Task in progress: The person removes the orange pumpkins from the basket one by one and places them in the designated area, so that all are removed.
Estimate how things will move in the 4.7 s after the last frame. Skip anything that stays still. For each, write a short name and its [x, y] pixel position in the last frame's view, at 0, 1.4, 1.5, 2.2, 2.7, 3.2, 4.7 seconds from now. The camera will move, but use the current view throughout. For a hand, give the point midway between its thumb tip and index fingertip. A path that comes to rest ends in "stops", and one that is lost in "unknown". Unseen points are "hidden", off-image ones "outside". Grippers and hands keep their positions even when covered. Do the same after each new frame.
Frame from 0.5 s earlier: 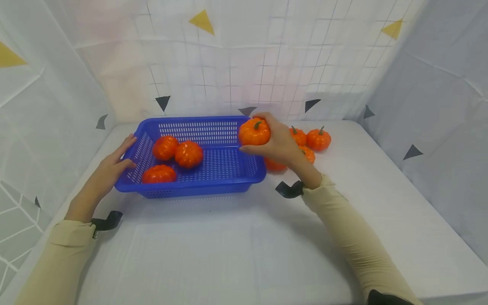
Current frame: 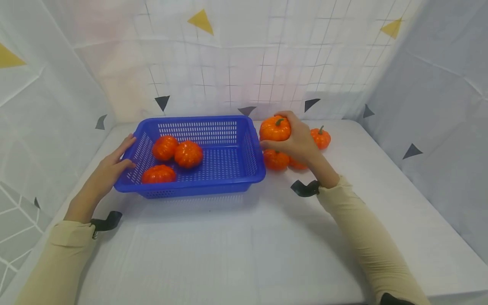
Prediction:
small orange pumpkin: [275, 130] [321, 136] [323, 138] [329, 150] [329, 155] [328, 156] [325, 158]
right hand: [274, 129] [318, 135] [320, 137] [328, 148] [328, 153] [327, 157] [328, 148]

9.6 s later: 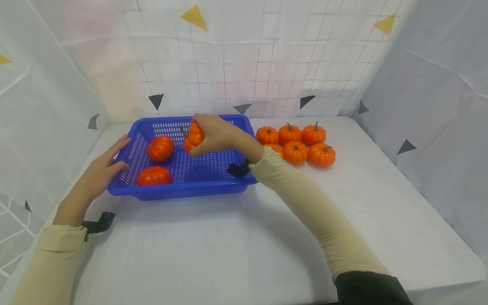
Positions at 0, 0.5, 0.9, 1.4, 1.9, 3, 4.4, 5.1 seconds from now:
small orange pumpkin: [195, 138] [197, 138] [209, 136] [224, 140] [242, 144] [276, 154] [274, 177] [275, 178]
right hand: [195, 142] [198, 140] [207, 138] [223, 141] [241, 143] [277, 153] [279, 177] [281, 176]

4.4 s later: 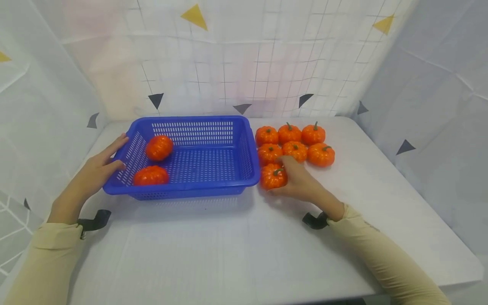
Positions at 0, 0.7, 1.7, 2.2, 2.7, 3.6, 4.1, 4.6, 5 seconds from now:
small orange pumpkin: [159, 147] [159, 147] [159, 147] [159, 147] [159, 149] [165, 157] [170, 157] [175, 161] [180, 160]
right hand: [278, 177] [280, 176] [190, 145] [168, 145] [171, 147] [170, 152] [174, 153] [172, 156] [181, 162]

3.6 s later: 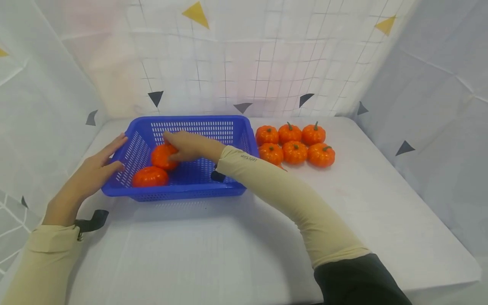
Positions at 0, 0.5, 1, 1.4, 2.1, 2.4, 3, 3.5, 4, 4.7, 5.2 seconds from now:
small orange pumpkin: [165, 158] [170, 158] [175, 161] [180, 161] [183, 143] [194, 139] [225, 135] [247, 139] [260, 144] [288, 152] [299, 157]
right hand: [170, 152] [174, 153] [172, 157] [181, 162] [185, 144] [196, 140] [224, 135] [246, 138] [261, 143] [287, 150] [300, 157]

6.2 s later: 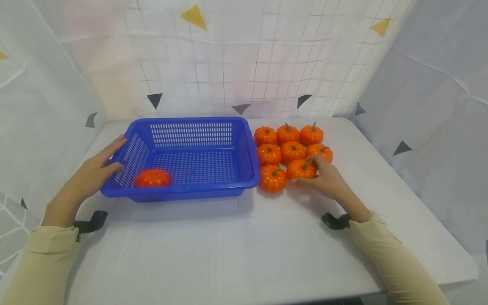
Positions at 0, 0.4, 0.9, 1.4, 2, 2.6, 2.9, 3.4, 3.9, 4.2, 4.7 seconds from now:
small orange pumpkin: [152, 179] [152, 179] [152, 179] [152, 179] [152, 179] [152, 179] [153, 180] [157, 182] [162, 178] [162, 171] [166, 156]
right hand: [305, 172] [304, 174] [296, 155] [228, 150] [166, 171] [159, 182] [154, 181] [155, 185] [159, 176] [162, 172] [168, 159]

